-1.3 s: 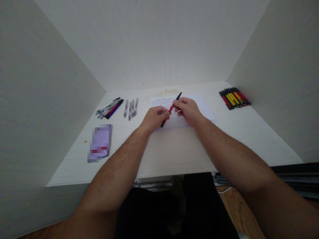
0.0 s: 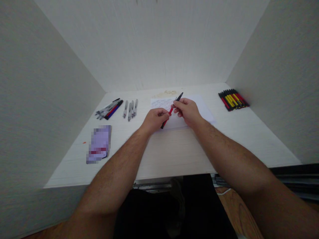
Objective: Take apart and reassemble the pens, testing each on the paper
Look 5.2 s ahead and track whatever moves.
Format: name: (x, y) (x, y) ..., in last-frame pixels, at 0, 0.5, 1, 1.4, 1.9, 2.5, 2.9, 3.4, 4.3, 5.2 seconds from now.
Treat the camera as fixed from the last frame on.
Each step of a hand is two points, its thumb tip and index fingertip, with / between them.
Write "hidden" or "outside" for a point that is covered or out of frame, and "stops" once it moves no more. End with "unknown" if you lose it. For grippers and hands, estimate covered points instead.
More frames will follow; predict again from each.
red pen barrel: (167, 118) (167, 119) (162, 116) (161, 118) (160, 120) (158, 122) stops
black pen grip tip: (179, 97) (193, 91) (192, 92) (187, 95) (179, 98) (171, 112) (163, 120) stops
thin ink refill: (173, 106) (182, 100) (182, 101) (178, 105) (174, 107) (155, 100) (168, 105) (172, 109) (169, 107) (165, 119)
left hand: (170, 116)/(169, 118) (171, 117)/(170, 118) (164, 114)/(163, 113) (163, 115)/(161, 114) (171, 115)/(170, 115) (155, 107)/(155, 108) (166, 113)/(166, 114) (168, 116)/(167, 119) (166, 113)/(166, 115) (151, 115)/(153, 114)
right hand: (173, 102)/(176, 105) (185, 95)/(187, 98) (185, 98)/(188, 99) (180, 101)/(182, 102) (174, 105)/(176, 106) (172, 117)/(171, 116) (171, 108)/(171, 110) (177, 100)/(178, 101) (169, 110)/(169, 112) (188, 104)/(188, 104)

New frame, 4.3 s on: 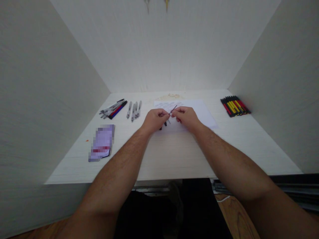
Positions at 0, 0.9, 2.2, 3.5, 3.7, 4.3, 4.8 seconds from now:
thin ink refill: (172, 110) (168, 121) stops
left hand: (170, 116)/(169, 118) (154, 117)/(156, 116) (155, 119)/(158, 117) (155, 118)/(158, 117) (156, 117)/(157, 117) (162, 120)/(160, 121) (164, 121)/(162, 121)
right hand: (172, 113)/(172, 115) (191, 108)/(190, 108) (189, 111)/(190, 111) stops

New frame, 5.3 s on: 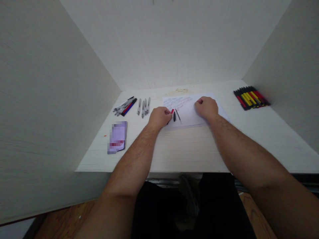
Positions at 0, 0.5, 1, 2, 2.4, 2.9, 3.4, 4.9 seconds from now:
red pen barrel: (170, 116) (170, 112) (167, 109) (170, 110) (171, 110) (174, 114) stops
thin ink refill: (178, 116) (178, 116) (179, 115) (186, 107) (191, 98) (193, 96) (183, 103) (183, 106)
left hand: (171, 115)/(171, 116) (169, 114)/(170, 111) (169, 111)/(169, 109) (174, 110)/(172, 108) (174, 110)/(175, 109) (177, 114)/(179, 113) stops
right hand: (199, 104)/(198, 105) (188, 107)/(187, 106) (183, 116)/(179, 115) (191, 109)/(187, 108) (190, 99)/(189, 101) (192, 95)/(195, 97) (185, 102)/(185, 102) (184, 102)/(187, 102)

